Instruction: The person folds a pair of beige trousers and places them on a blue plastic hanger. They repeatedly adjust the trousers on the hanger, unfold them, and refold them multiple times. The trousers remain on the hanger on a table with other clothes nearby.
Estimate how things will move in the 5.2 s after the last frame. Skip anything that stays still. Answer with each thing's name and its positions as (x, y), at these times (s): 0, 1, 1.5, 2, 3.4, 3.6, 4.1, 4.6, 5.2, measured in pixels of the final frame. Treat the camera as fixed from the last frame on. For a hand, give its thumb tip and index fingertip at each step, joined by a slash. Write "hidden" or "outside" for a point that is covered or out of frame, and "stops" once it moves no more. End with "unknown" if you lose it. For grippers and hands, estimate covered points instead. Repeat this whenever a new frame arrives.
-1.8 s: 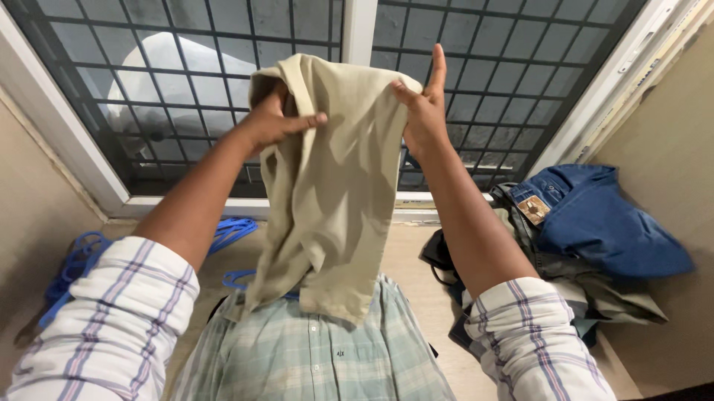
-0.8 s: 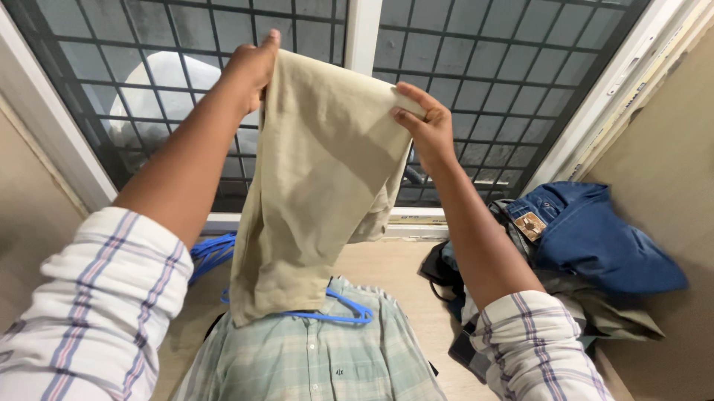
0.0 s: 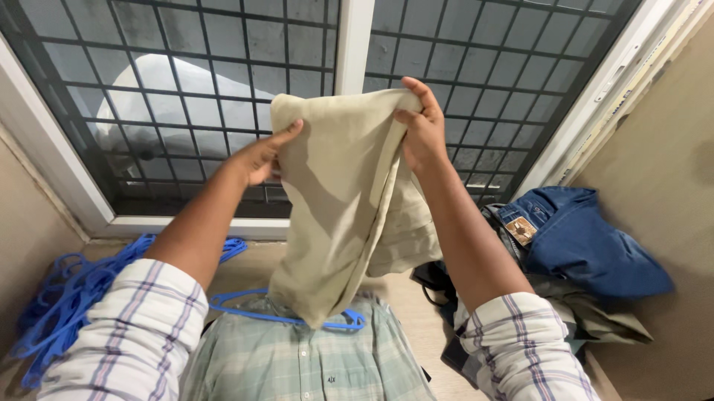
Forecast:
beige trousers: (340, 195) (331, 173) (348, 195) (331, 186) (304, 284) (307, 286) (295, 296) (300, 316) (304, 323)
left hand: (302, 125)/(304, 135) (325, 107)/(305, 75) (294, 123)/(264, 86) (324, 98)/(299, 55) (270, 254)/(254, 224) (291, 256)/(268, 221) (276, 313)/(237, 295) (279, 314)/(275, 313) (281, 321)/(275, 325)
right hand: (396, 115)/(403, 81) (411, 97)/(432, 49) (388, 89)/(393, 46) (406, 101)/(421, 58) (361, 240)/(362, 227) (346, 237)/(354, 220) (320, 304)/(346, 286) (329, 304)/(328, 306) (322, 299)/(347, 307)

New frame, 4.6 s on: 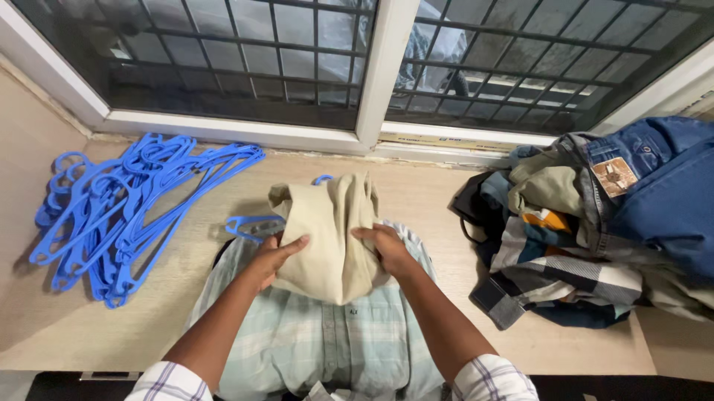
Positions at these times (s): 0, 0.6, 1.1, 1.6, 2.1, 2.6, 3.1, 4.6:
beige trousers: (327, 239) (331, 244) (328, 262) (323, 282) (332, 270) (329, 269) (327, 268) (339, 282)
blue plastic hanger: (254, 226) (254, 226) (254, 226) (254, 226) (254, 226) (254, 226) (308, 206) (355, 250)
left hand: (304, 239)/(300, 232) (307, 242)/(300, 240) (295, 296)/(288, 277) (255, 286)/(266, 266) (302, 250)/(306, 238) (289, 242)/(306, 240) (289, 216)/(294, 204) (303, 257)/(311, 248)
right hand: (360, 230)/(358, 228) (353, 222)/(379, 229) (375, 257)/(370, 238) (366, 275)/(362, 253) (364, 256)/(413, 214) (360, 287)/(353, 268) (346, 292)/(335, 263) (388, 242)/(388, 233)

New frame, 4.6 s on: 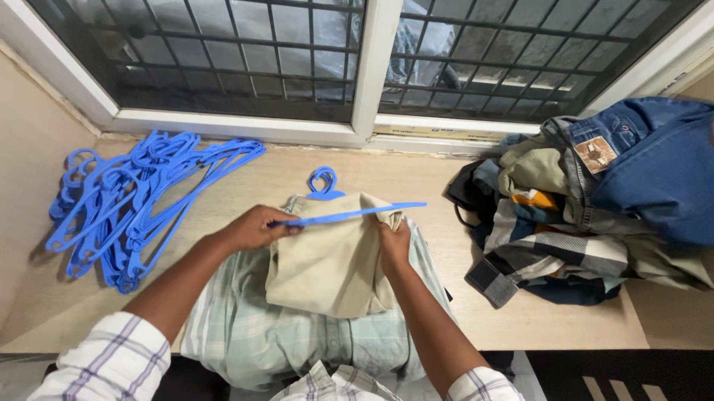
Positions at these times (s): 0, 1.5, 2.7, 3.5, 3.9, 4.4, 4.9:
beige trousers: (329, 258) (334, 240) (340, 261) (354, 225) (346, 215) (347, 219) (344, 207)
blue plastic hanger: (340, 216) (328, 268) (324, 291) (315, 261) (333, 267) (339, 265) (351, 272)
left hand: (294, 232)/(302, 225) (292, 274)/(305, 264) (291, 259)/(308, 242) (292, 242)/(301, 242) (290, 239)/(290, 232) (315, 262)/(319, 246) (364, 250)/(391, 248)
right hand: (374, 218)/(374, 211) (341, 205)/(328, 191) (339, 260)/(325, 248) (375, 208)/(354, 195) (360, 161)/(366, 130) (382, 282)/(377, 250) (374, 270)/(371, 261)

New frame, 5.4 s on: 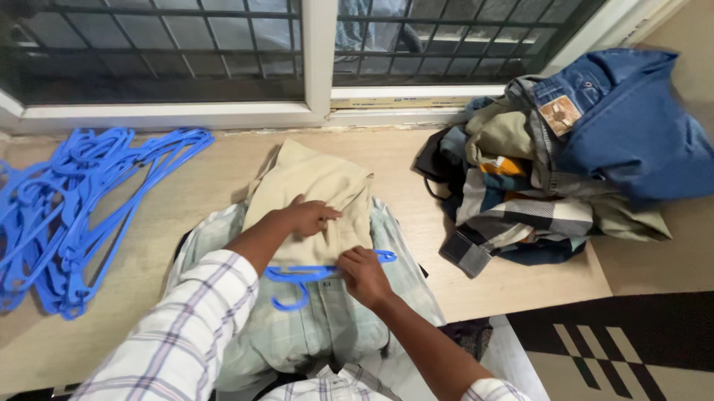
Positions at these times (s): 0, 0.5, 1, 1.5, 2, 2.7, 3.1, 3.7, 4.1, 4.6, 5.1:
beige trousers: (312, 200) (309, 214) (310, 167) (306, 184) (286, 159) (284, 171) (274, 172) (317, 146) (313, 166) (308, 177) (296, 270)
blue plastic hanger: (307, 273) (301, 198) (311, 41) (298, 33) (286, 40) (278, 48) (274, 54) (267, 20) (278, 29) (258, 23) (275, 138)
left hand: (322, 225)/(340, 216) (265, 223)/(273, 196) (241, 117)/(228, 95) (269, 63)/(255, 62) (258, 65)/(242, 72) (253, 80)/(232, 95) (246, 81)/(233, 78) (240, 47)/(228, 40) (251, 57)/(239, 55) (226, 62)/(216, 67) (254, 150)/(243, 128)
right hand: (342, 270)/(338, 264) (356, 215)/(353, 209) (381, 84)/(394, 76) (364, 75)/(381, 61) (345, 121)/(343, 120) (337, 144)/(397, 116) (341, 106)/(344, 118) (409, 92)/(409, 108) (373, 132)/(381, 135) (370, 168)/(371, 89) (339, 209)/(333, 208)

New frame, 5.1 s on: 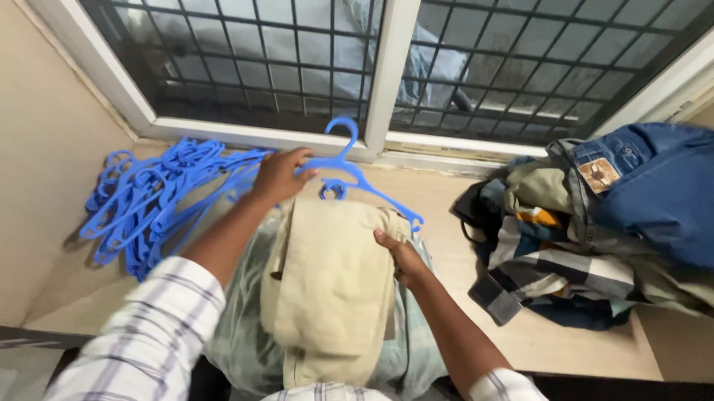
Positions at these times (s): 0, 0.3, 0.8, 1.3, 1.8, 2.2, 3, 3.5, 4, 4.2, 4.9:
beige trousers: (331, 284) (335, 294) (340, 290) (336, 300) (335, 293) (334, 296) (337, 295) (342, 289) (340, 287) (340, 293) (343, 303)
blue plastic hanger: (335, 166) (337, 211) (338, 209) (335, 215) (331, 209) (331, 211) stops
left hand: (317, 173)/(311, 154) (313, 250)/(307, 238) (312, 243)/(307, 247) (314, 232)/(305, 236) (293, 229)/(289, 236) (315, 248)/(290, 245) (310, 300)/(300, 301) (311, 318)/(307, 322) (324, 281)/(334, 284) (330, 341)/(333, 333) (334, 358)/(329, 356)
right hand: (379, 235)/(372, 235) (385, 267)/(394, 262) (387, 252)/(389, 254) (391, 240)/(392, 253) (392, 239)/(402, 248) (387, 245)/(391, 255) (363, 300)/(367, 288) (373, 280)/(375, 285) (390, 296)/(395, 278) (383, 291)/(388, 298) (373, 353)/(388, 347)

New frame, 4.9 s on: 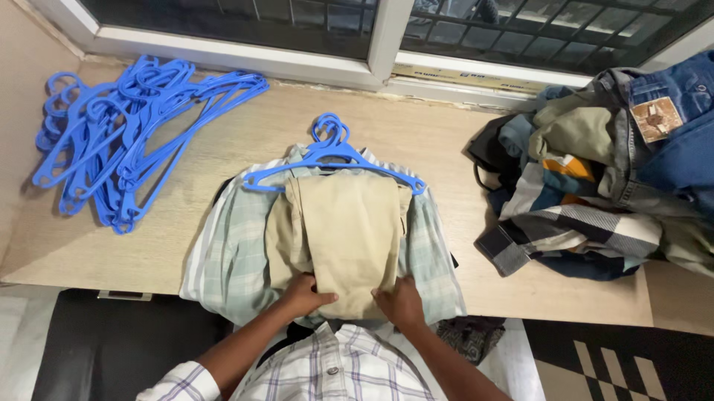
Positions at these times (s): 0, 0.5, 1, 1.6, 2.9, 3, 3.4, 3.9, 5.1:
beige trousers: (344, 243) (340, 241) (347, 236) (337, 226) (332, 227) (333, 222) (341, 202) (342, 210) (315, 175)
left hand: (334, 300)/(329, 295) (329, 263)/(333, 262) (325, 210)/(327, 208) (312, 209)/(322, 209) (310, 117)/(313, 118) (305, 107)/(305, 109) (304, 70)/(260, 33) (347, 81)/(358, 73) outside
right hand: (374, 294)/(390, 287) (375, 255)/(376, 254) (405, 208)/(383, 194) (390, 200)/(385, 204) (369, 162)/(363, 117) (363, 171)/(363, 120) (396, 103)/(392, 79) (406, 97)/(422, 78) (343, 252)/(347, 247)

